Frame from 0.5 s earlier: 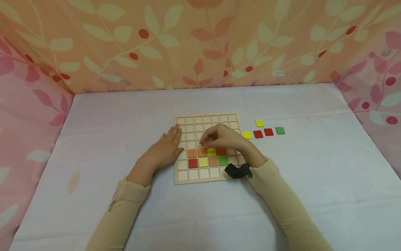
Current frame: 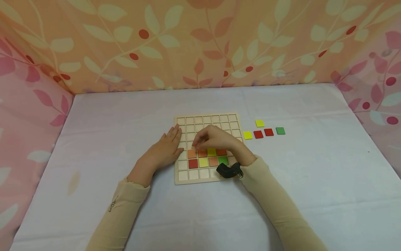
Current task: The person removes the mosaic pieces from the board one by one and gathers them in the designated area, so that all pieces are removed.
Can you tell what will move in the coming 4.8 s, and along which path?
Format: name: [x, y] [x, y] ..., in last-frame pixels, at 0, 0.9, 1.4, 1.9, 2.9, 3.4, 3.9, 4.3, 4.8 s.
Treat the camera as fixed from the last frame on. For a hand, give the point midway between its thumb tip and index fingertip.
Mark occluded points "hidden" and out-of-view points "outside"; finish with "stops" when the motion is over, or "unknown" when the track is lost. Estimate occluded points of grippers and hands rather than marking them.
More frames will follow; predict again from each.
orange square mosaic tile: [192, 154] [192, 154] [192, 154] [192, 154] [196, 153] [203, 152] [214, 151] [222, 151] [229, 152]
right hand: [194, 148] [192, 152] [191, 151] [191, 152] [195, 149] [203, 149] [213, 148] [221, 148] [228, 149]

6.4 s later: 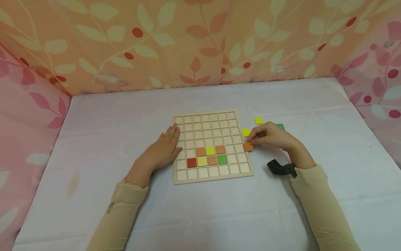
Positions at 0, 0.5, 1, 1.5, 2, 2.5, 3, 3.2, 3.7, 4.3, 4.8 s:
right hand: [249, 144] [252, 142] [252, 142] [251, 143] [251, 142] [250, 142] [251, 142] [247, 142] [232, 144] [214, 146] [203, 146]

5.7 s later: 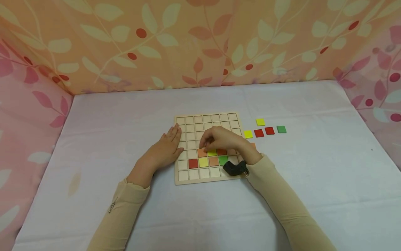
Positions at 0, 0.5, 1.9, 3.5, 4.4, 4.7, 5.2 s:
orange square mosaic tile: [202, 153] [203, 153] [203, 153] [228, 150] [240, 149] [243, 148] [255, 148]
right hand: [201, 150] [201, 151] [201, 151] [229, 147] [241, 145] [245, 144] [257, 146]

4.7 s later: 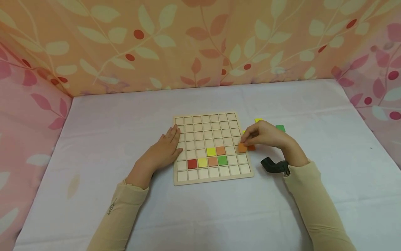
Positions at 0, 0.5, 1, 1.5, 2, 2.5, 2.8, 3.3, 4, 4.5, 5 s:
orange square mosaic tile: [242, 148] [254, 147] [262, 146] stops
right hand: [243, 144] [255, 146] [262, 144] [263, 142] [262, 142] [263, 142] [263, 143] [263, 141] [254, 142] [239, 142] [227, 144]

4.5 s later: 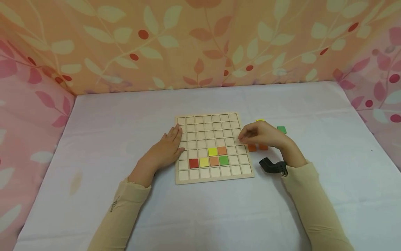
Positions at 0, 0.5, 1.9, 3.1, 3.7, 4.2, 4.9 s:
right hand: [241, 142] [229, 144] [212, 151] [211, 151] [211, 151] [211, 150] [213, 147]

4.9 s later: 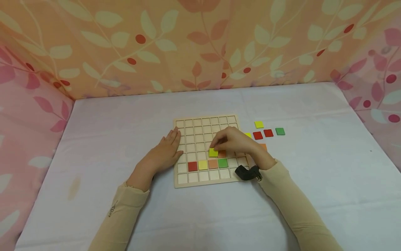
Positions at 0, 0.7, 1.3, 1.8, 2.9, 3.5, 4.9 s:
yellow square mosaic tile: [214, 152] [226, 150] [233, 152] [237, 151] [251, 147] [258, 146] [273, 146]
right hand: [212, 149] [225, 148] [232, 149] [237, 148] [251, 144] [257, 143] [272, 143]

